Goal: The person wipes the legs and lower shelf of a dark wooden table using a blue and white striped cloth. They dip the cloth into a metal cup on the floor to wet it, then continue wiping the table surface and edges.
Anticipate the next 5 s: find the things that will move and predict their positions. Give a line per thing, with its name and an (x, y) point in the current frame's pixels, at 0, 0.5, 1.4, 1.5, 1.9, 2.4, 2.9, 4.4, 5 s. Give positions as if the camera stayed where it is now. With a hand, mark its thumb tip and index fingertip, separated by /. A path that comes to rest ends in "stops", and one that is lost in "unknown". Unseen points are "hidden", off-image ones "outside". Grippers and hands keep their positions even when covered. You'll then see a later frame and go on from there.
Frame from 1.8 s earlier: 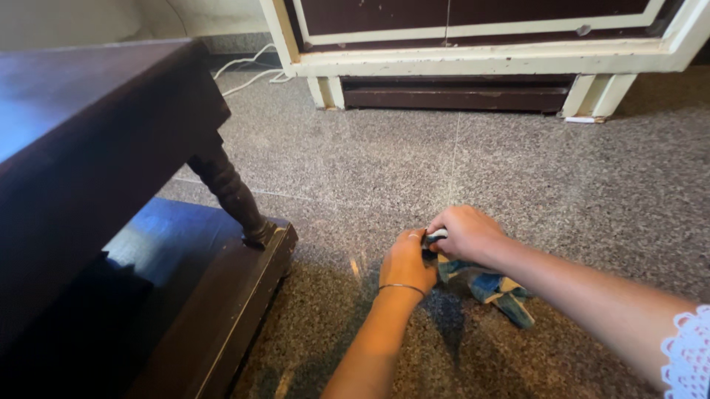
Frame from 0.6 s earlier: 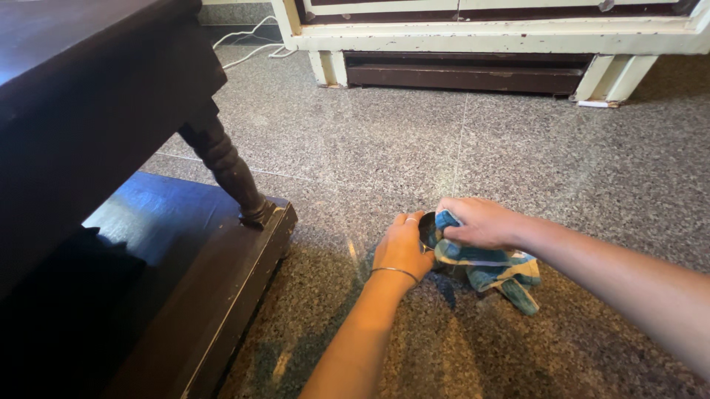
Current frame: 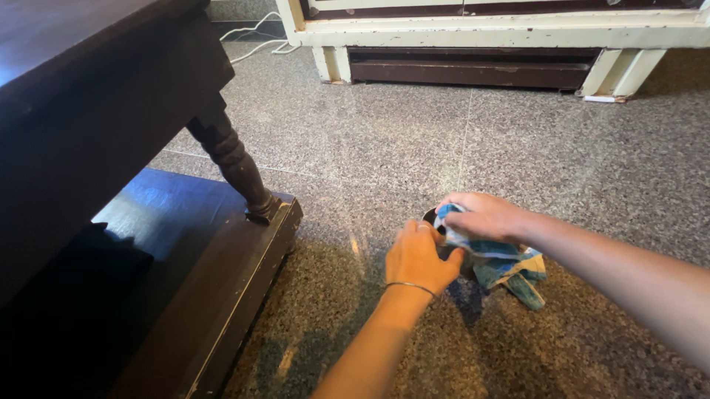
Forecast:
blue and white striped cloth: (497, 257) (507, 264) (513, 263) stops
left hand: (459, 253)/(438, 241) (480, 271)/(482, 250) (495, 284)/(494, 251) (490, 292)/(492, 249) (483, 286)/(491, 258) (469, 289)/(488, 254) (425, 250)/(423, 231) (414, 247)/(409, 227) (422, 242)/(417, 228)
right hand: (447, 220)/(441, 214) (457, 226)/(448, 220) (456, 233)/(448, 218) (454, 228)/(449, 219) (451, 223)/(447, 215) (448, 227)/(452, 216) (453, 234)/(449, 221) (439, 223)/(448, 222) (430, 220)/(451, 228)

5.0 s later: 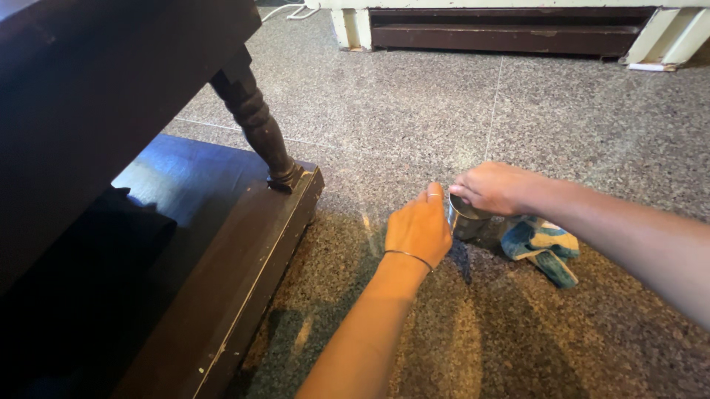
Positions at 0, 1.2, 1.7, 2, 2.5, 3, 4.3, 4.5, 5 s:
blue and white striped cloth: (537, 239) (549, 231) (464, 229) (331, 308) outside hidden hidden hidden hidden
left hand: (441, 212)/(436, 198) (438, 208)/(433, 200) (421, 203)/(402, 202) (270, 289)/(270, 292) unknown
right hand: (450, 190)/(471, 198) (486, 168)/(482, 174) (426, 192)/(400, 158) (332, 256)/(299, 218) outside unknown

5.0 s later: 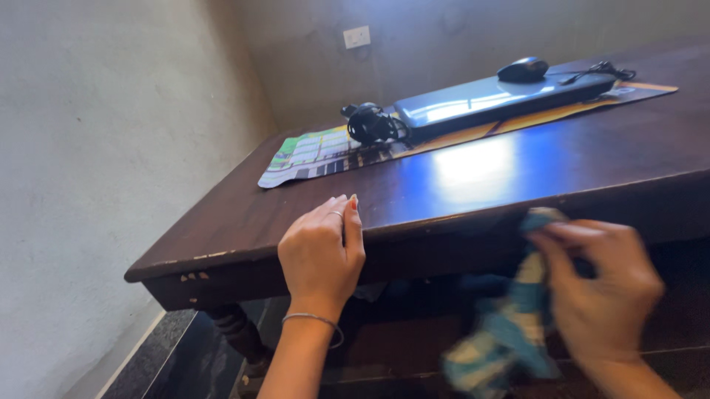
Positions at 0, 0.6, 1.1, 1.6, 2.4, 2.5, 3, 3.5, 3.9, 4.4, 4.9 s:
blue and white striped cloth: (513, 316) (443, 331) (628, 265) (365, 296) (384, 297) (434, 302) (444, 288) outside (377, 375) outside (357, 396)
left hand: (352, 202)/(346, 203) (349, 205)/(348, 202) (328, 199)/(340, 196) (246, 184)/(285, 182) (281, 204)/(298, 210) (276, 209)/(294, 213) (284, 295)/(286, 281) outside/(410, 393) (331, 372)/(324, 358) (359, 380)/(341, 355) (381, 370)/(369, 340)
right hand: (539, 234)/(557, 228) (455, 268)/(444, 254) (484, 192)/(487, 187) (389, 218)/(401, 195) (355, 281)/(333, 244) (422, 278)/(383, 252) (421, 285)/(390, 263) (419, 378)/(413, 361) (350, 389)/(347, 346) (383, 386)/(371, 364) (404, 353)/(401, 317)

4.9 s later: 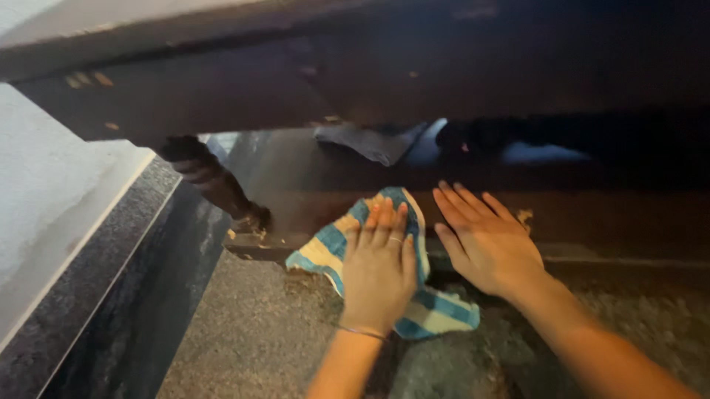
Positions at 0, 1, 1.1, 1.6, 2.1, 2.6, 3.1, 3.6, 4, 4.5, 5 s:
blue and white striped cloth: (377, 264) (362, 251) (363, 245) (375, 245) (375, 238) (351, 238) (383, 247) (313, 263) (365, 258) (341, 256) (360, 256)
left hand: (410, 241)/(398, 207) (380, 217)/(363, 187) (377, 196)/(352, 170) (405, 212)/(382, 178) (414, 178)/(389, 149) (389, 242)/(384, 189) (425, 253)/(442, 213) (314, 265)/(343, 242) (387, 260)/(439, 264) (348, 255)/(393, 249) (362, 262)/(412, 257)
right hand: (438, 227)/(441, 188) (449, 228)/(447, 188) (448, 229)/(447, 188) (450, 228)/(450, 189) (452, 228)/(452, 191) (452, 233)/(450, 197) (457, 232)/(457, 202) (462, 236)/(454, 199) (465, 239)/(455, 204) (474, 238)/(462, 205) (481, 236)/(464, 207)

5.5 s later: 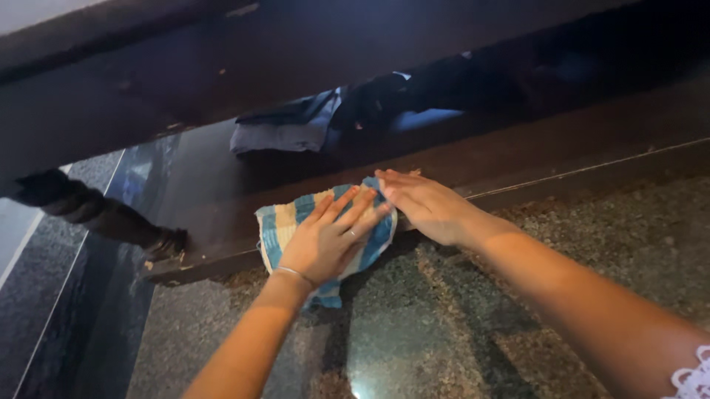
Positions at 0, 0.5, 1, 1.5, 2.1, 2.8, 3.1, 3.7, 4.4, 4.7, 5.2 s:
blue and white striped cloth: (324, 235) (304, 222) (351, 227) (356, 223) (347, 218) (360, 225) (365, 223) (373, 212) (376, 218) (387, 232) (376, 225)
left hand: (360, 240)/(384, 204) (335, 185)/(324, 159) (401, 209)/(394, 175) (395, 180)/(378, 152) (380, 175)/(367, 152) (388, 181)/(379, 163) (399, 189)/(389, 163) (395, 160)/(383, 137) (398, 162)/(384, 138) (417, 202)/(410, 169) (393, 178)/(381, 156)
right hand: (392, 190)/(378, 175) (420, 198)/(414, 164) (444, 176)/(429, 160) (435, 173)/(432, 161) (431, 193)/(424, 166) (433, 199)/(419, 172) (440, 198)/(422, 182) (428, 188)/(425, 164) (443, 192)/(421, 169) (445, 198)/(426, 171) (439, 203)/(417, 172)

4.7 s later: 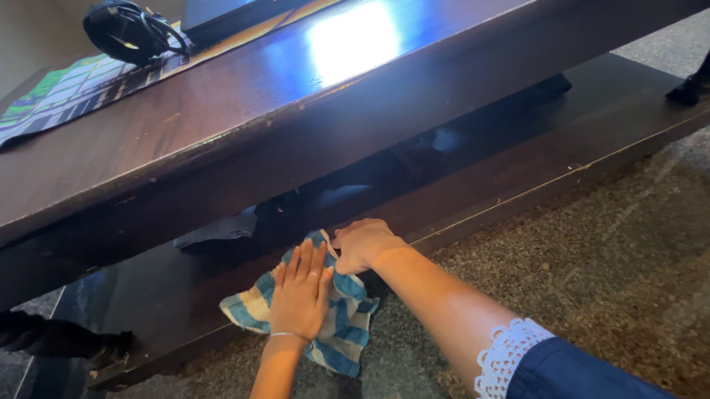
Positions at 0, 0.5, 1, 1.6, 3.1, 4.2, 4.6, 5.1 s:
blue and white striped cloth: (305, 304) (302, 294) (303, 293) (321, 291) (332, 281) (345, 286) (359, 265) (388, 246)
left hand: (327, 271)/(319, 242) (310, 250)/(299, 230) (300, 239)/(289, 217) (340, 251)/(334, 224) (357, 254)/(357, 226) (331, 222)/(334, 219) (295, 237)/(277, 224) (303, 244)/(281, 226)
right hand: (346, 265)/(333, 241) (341, 270)/(325, 244) (343, 257)/(335, 240) (381, 256)/(400, 190) (382, 251)/(386, 230) (337, 225)/(342, 198) (361, 242)/(374, 209) (339, 240)/(340, 214)

